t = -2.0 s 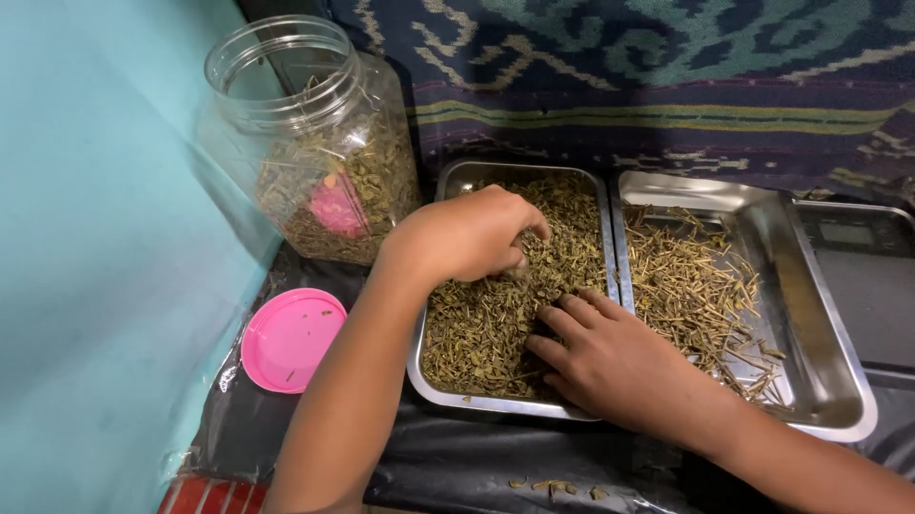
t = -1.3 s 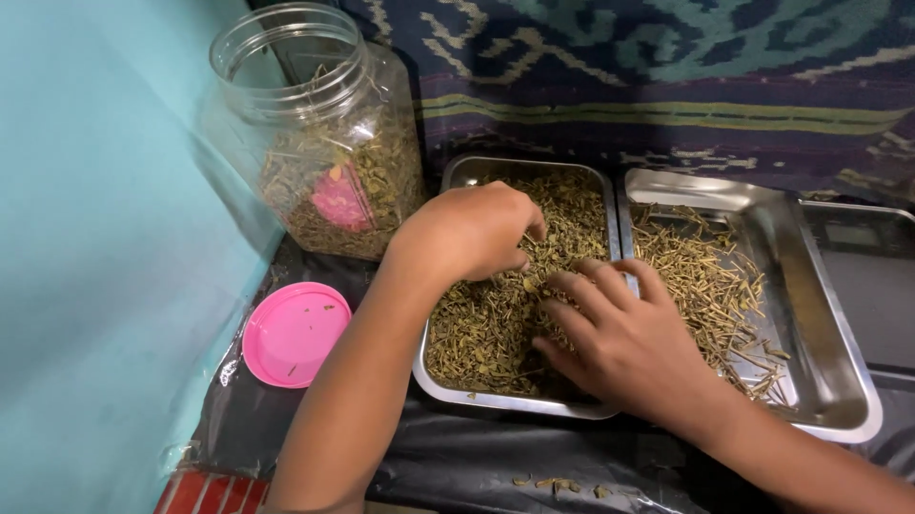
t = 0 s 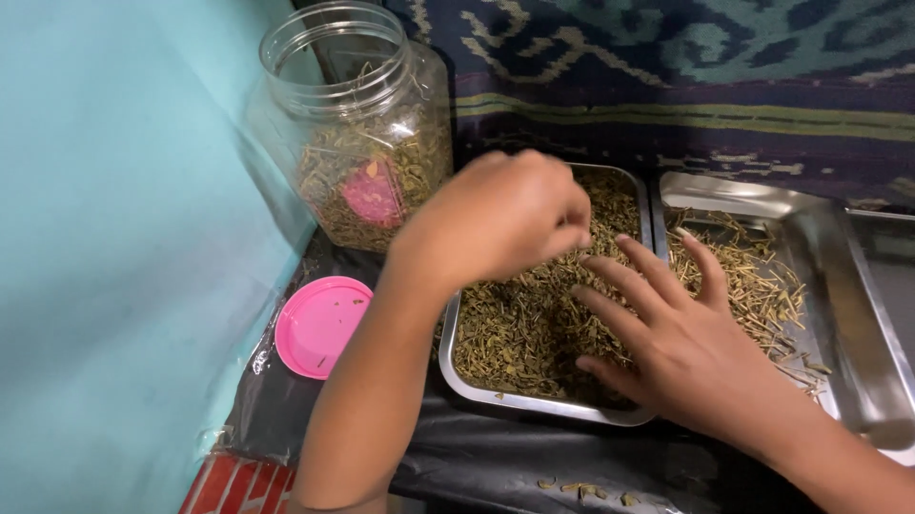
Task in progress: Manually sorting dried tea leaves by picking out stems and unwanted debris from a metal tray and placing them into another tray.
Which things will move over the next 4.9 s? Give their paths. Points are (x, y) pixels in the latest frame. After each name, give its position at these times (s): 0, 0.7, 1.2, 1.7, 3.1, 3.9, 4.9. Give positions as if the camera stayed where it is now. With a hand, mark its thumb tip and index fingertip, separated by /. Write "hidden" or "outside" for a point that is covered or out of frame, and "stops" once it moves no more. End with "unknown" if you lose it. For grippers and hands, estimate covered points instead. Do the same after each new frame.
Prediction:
small dried tea leaf piece: (585, 243) (355, 30) hidden hidden hidden hidden hidden
left hand: (580, 235)/(582, 247) (339, 35)/(344, 52) (387, 36)/(378, 3) (609, 299)/(587, 274) (609, 297)/(588, 291) (609, 293)/(604, 274) (604, 288)/(602, 244)
right hand: (581, 363)/(579, 289) (578, 376)/(565, 303) (579, 378)/(566, 309) (585, 359)/(584, 339) (611, 303)/(618, 289) (595, 352)/(609, 304) (580, 357)/(585, 309)

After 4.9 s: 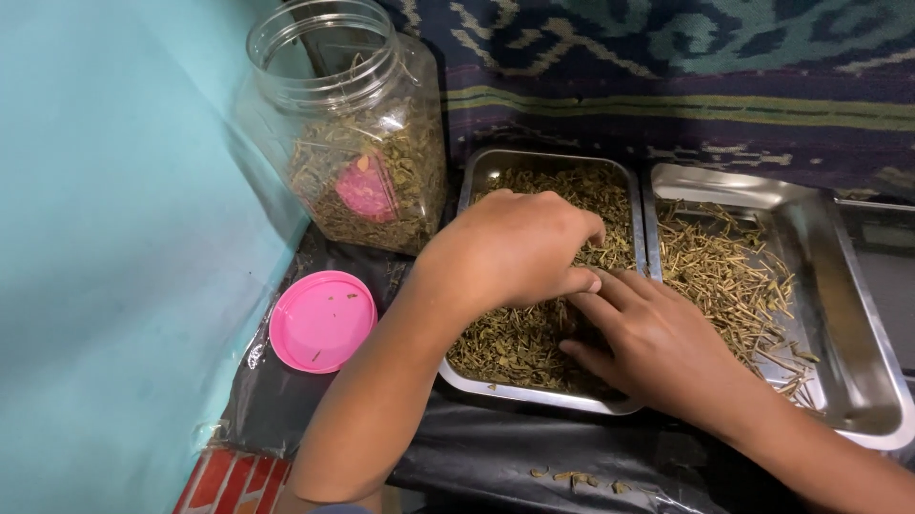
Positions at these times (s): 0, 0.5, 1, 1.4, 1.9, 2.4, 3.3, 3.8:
left hand: (592, 277)/(590, 234) (597, 280)/(594, 239) (595, 283)/(597, 232) (592, 280)/(596, 221) (564, 276)/(572, 195) (566, 263)/(566, 171) (552, 228)/(551, 151) (555, 228)/(556, 153)
right hand: (571, 347)/(576, 300) (563, 352)/(570, 290) (569, 358)/(565, 293) (613, 332)/(613, 260) (644, 320)/(643, 242) (646, 319)/(641, 243) (598, 332)/(586, 260) (591, 304)/(584, 228)

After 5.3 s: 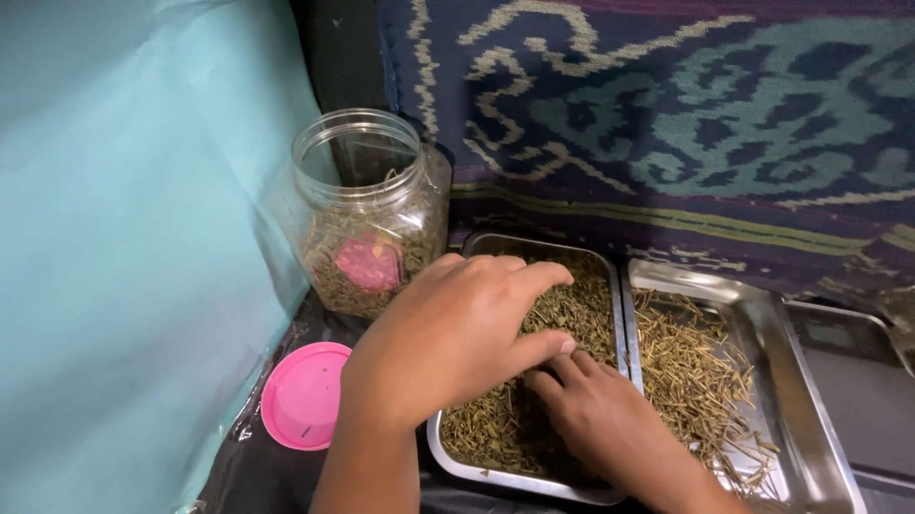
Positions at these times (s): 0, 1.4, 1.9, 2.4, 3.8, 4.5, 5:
left hand: (564, 341)/(561, 279) (575, 349)/(577, 281) (585, 349)/(583, 291) (568, 334)/(562, 279) (560, 325)/(559, 275) (562, 329)/(562, 291) (560, 328)/(553, 292)
right hand: (554, 407)/(534, 376) (563, 380)/(558, 370) (566, 448)/(537, 385) (566, 450)/(553, 431) (530, 326)/(548, 330) (565, 343)/(557, 330) (580, 323)/(544, 308)

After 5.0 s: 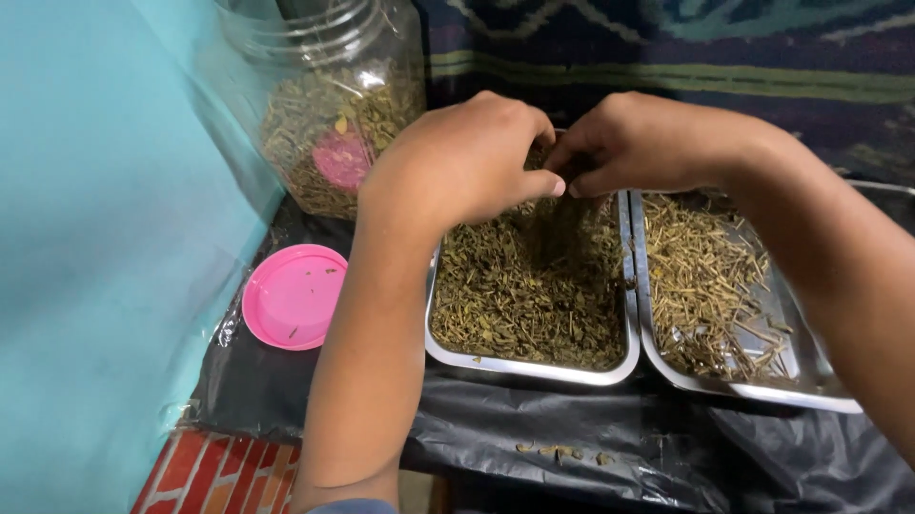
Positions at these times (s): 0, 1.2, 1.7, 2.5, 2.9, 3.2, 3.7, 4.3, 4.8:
left hand: (556, 189)/(549, 155) (552, 252)/(537, 229) (561, 228)/(523, 236) (578, 213)/(566, 221) (573, 219)/(562, 212) (546, 212)/(554, 204) (554, 221)/(567, 184) (549, 222)/(565, 192) (554, 217)/(557, 198)
right hand: (582, 194)/(541, 183) (636, 297)/(615, 230) (605, 300)/(593, 238) (600, 299)/(583, 244) (578, 295)/(583, 281) (565, 276)/(550, 241) (570, 282)/(555, 259) (570, 292)/(559, 277) (605, 229)/(583, 192)

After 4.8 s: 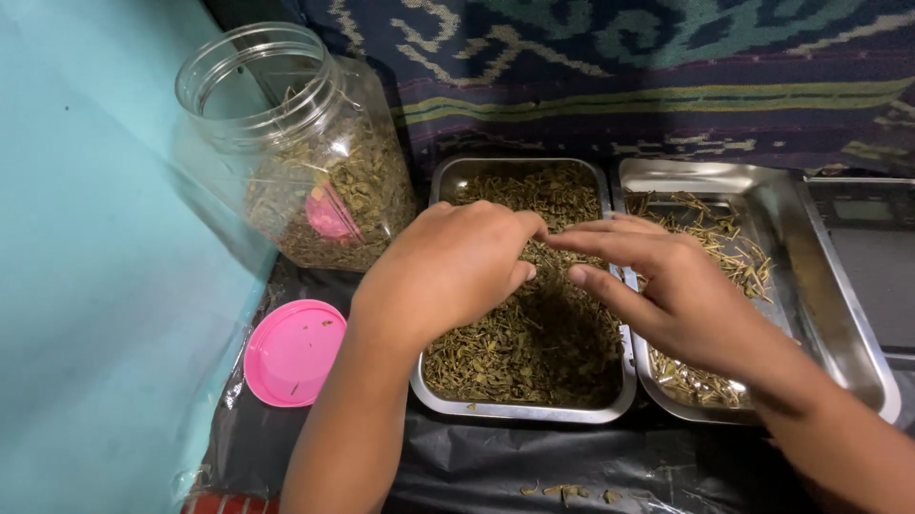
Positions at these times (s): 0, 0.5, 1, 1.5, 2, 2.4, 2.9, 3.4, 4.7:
left hand: (525, 267)/(529, 243) (501, 251)/(529, 279) (554, 275)/(530, 291) (507, 246)/(508, 274) (254, 70)/(255, 74) (503, 170)/(504, 138) (575, 299)/(545, 288) (550, 268)/(546, 293) (428, 76)/(414, 66)
right hand: (573, 280)/(550, 241) (664, 226)/(666, 207) (684, 226)/(695, 208) (655, 237)/(669, 216) (651, 237)/(666, 219) (658, 233)/(674, 209) (659, 237)/(671, 214) (653, 244)/(668, 214) (566, 328)/(556, 281)

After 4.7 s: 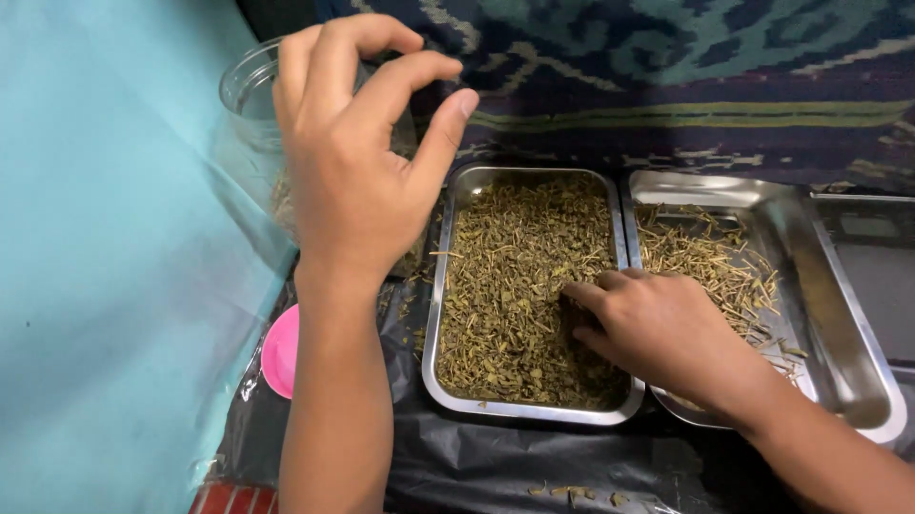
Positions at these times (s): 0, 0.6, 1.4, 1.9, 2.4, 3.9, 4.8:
left hand: (466, 82)/(453, 74) (527, 260)/(530, 218) (523, 258)/(524, 192) (553, 298)/(559, 259) (518, 260)/(528, 281) (604, 273)/(646, 203) (558, 277)/(543, 287)
right hand: (577, 332)/(568, 286) (570, 327)/(546, 302) (597, 368)/(552, 349) (615, 327)/(570, 298) (612, 318)/(596, 272) (674, 238)/(687, 225) (653, 290)/(651, 243)

